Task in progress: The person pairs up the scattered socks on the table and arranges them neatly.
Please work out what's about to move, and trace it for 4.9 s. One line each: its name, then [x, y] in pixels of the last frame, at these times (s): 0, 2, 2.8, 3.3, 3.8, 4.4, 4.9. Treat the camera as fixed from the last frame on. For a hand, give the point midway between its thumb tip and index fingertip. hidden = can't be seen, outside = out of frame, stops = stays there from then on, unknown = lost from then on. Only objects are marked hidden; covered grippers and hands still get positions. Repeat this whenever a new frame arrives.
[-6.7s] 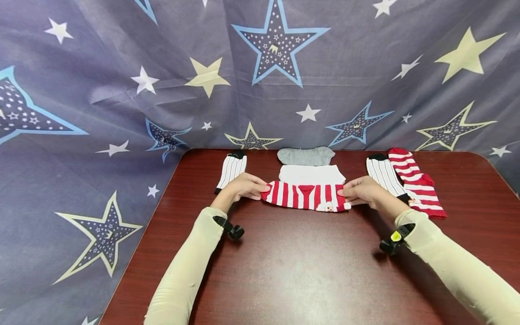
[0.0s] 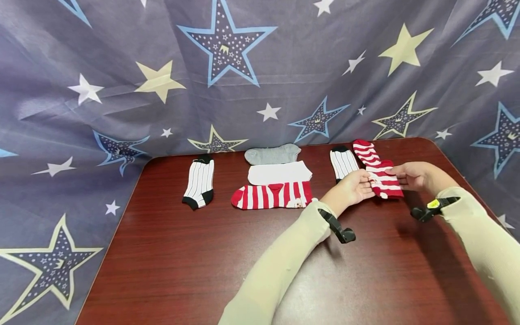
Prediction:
red and white striped sock: [377, 169] [354, 168] [348, 169] [343, 165] [331, 165] [320, 162] [312, 156]
left hand: [364, 178] [336, 173] [342, 161] [337, 155] [321, 158] [306, 151] unknown
right hand: [377, 173] [344, 169] [339, 172] [334, 175] [329, 175] [324, 175] [320, 168]

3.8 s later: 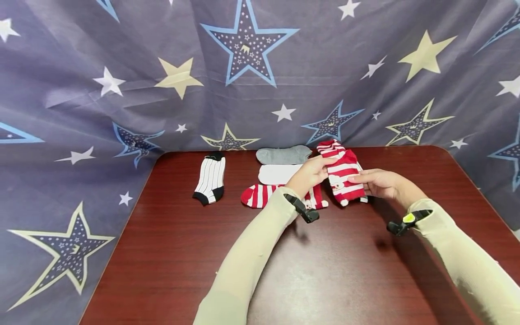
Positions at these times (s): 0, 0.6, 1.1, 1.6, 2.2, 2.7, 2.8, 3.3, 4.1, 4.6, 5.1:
red and white striped sock: [343, 169] [332, 165] [324, 159] [317, 156] [311, 154] [307, 154] [307, 154] [305, 155] [301, 160] [300, 163] [296, 164]
left hand: [332, 161] [318, 154] unknown
right hand: [340, 178] [335, 178] [332, 171] [330, 166] [326, 163] [326, 163] [326, 163] [328, 158] [323, 160] stops

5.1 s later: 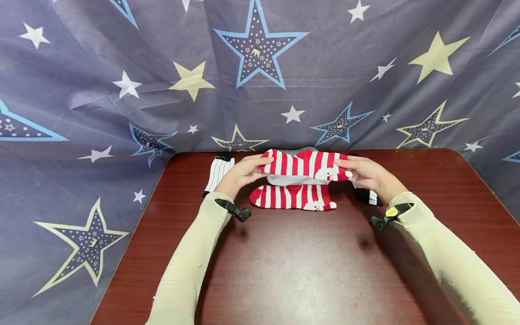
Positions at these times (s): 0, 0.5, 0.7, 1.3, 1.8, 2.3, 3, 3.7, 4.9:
red and white striped sock: [305, 165] [301, 167] [300, 169] [297, 176] [296, 182] [294, 186] [294, 189] stops
left hand: [267, 158] [262, 159] [261, 161] [259, 166] [257, 174] [256, 178] [256, 181] [256, 183] [254, 188]
right hand: [327, 160] [324, 160] [323, 161] [320, 169] [318, 174] [315, 178] [316, 182] [316, 184] [317, 188]

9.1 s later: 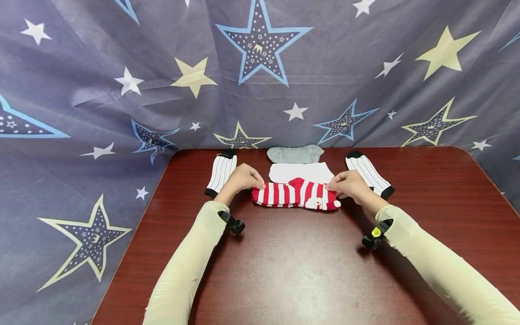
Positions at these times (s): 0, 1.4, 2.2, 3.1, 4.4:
left hand: [257, 185] [254, 189] [254, 189] [252, 184] [202, 172]
right hand: [321, 188] [321, 190] [321, 190] [322, 179] [253, 163]

